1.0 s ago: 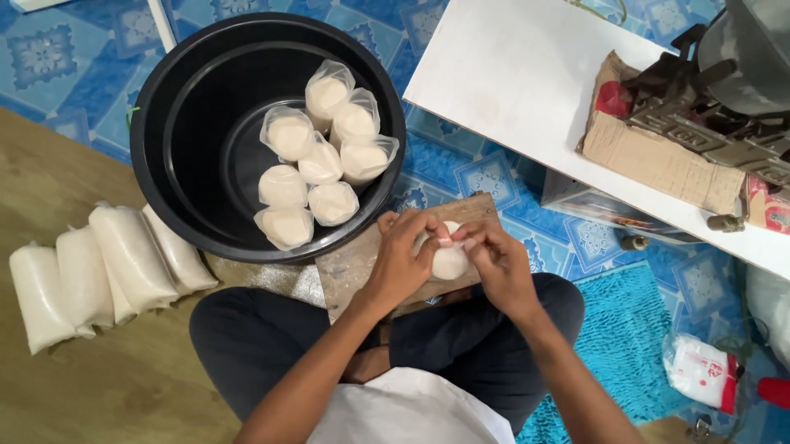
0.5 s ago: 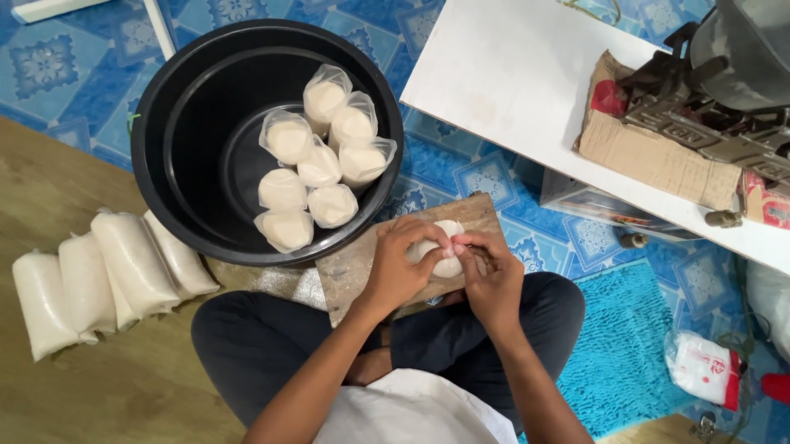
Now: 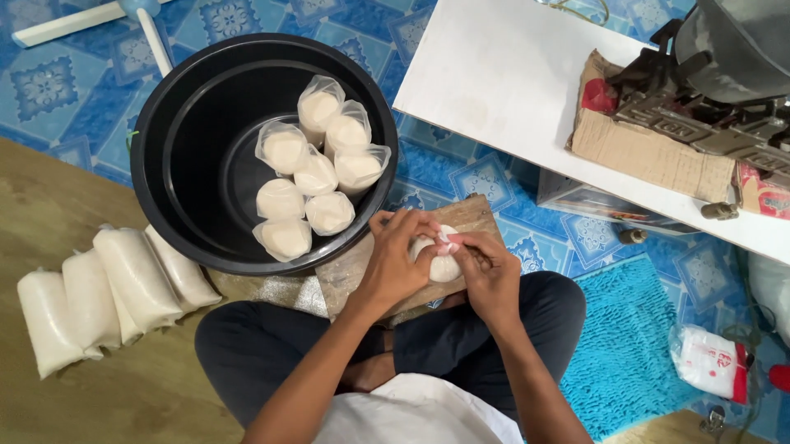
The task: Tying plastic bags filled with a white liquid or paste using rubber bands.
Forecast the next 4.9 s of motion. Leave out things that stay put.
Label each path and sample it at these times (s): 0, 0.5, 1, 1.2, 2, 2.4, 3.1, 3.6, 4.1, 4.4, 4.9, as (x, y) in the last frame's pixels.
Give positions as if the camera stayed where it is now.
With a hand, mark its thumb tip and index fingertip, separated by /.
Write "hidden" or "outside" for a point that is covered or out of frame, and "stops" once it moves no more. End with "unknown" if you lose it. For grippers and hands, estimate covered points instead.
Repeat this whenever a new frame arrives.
left hand: (448, 247)/(441, 236) (439, 242)/(447, 220) (434, 243)/(439, 209) (437, 243)/(439, 210) (436, 241)/(441, 241) (437, 251)/(434, 242) (440, 244)/(449, 230) (446, 231)/(443, 227) (445, 242)/(438, 237) (444, 225)/(438, 232) (437, 224)/(431, 225)
right hand: (451, 247)/(453, 242) (456, 240)/(451, 242) (447, 246)/(448, 244) (450, 251)/(454, 244) (438, 259)/(447, 260) (441, 268)/(448, 265) (452, 251)/(459, 246) (452, 251)/(459, 252) (452, 250)/(454, 251) (451, 245)/(443, 248) (458, 253)/(457, 250)

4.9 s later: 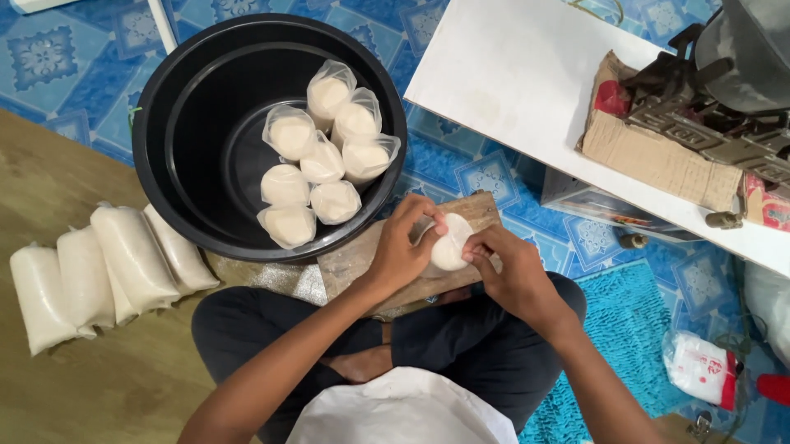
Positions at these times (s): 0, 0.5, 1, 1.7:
clear plastic bag with white filling: (448, 245) (451, 250) (448, 261) (449, 251)
left hand: (447, 225)/(441, 225) (452, 240)/(456, 239) (456, 234)/(446, 238) (443, 246)/(446, 248)
right hand: (467, 255)/(466, 252) (463, 257)/(464, 255) (463, 257)/(457, 259) (474, 249)/(454, 241)

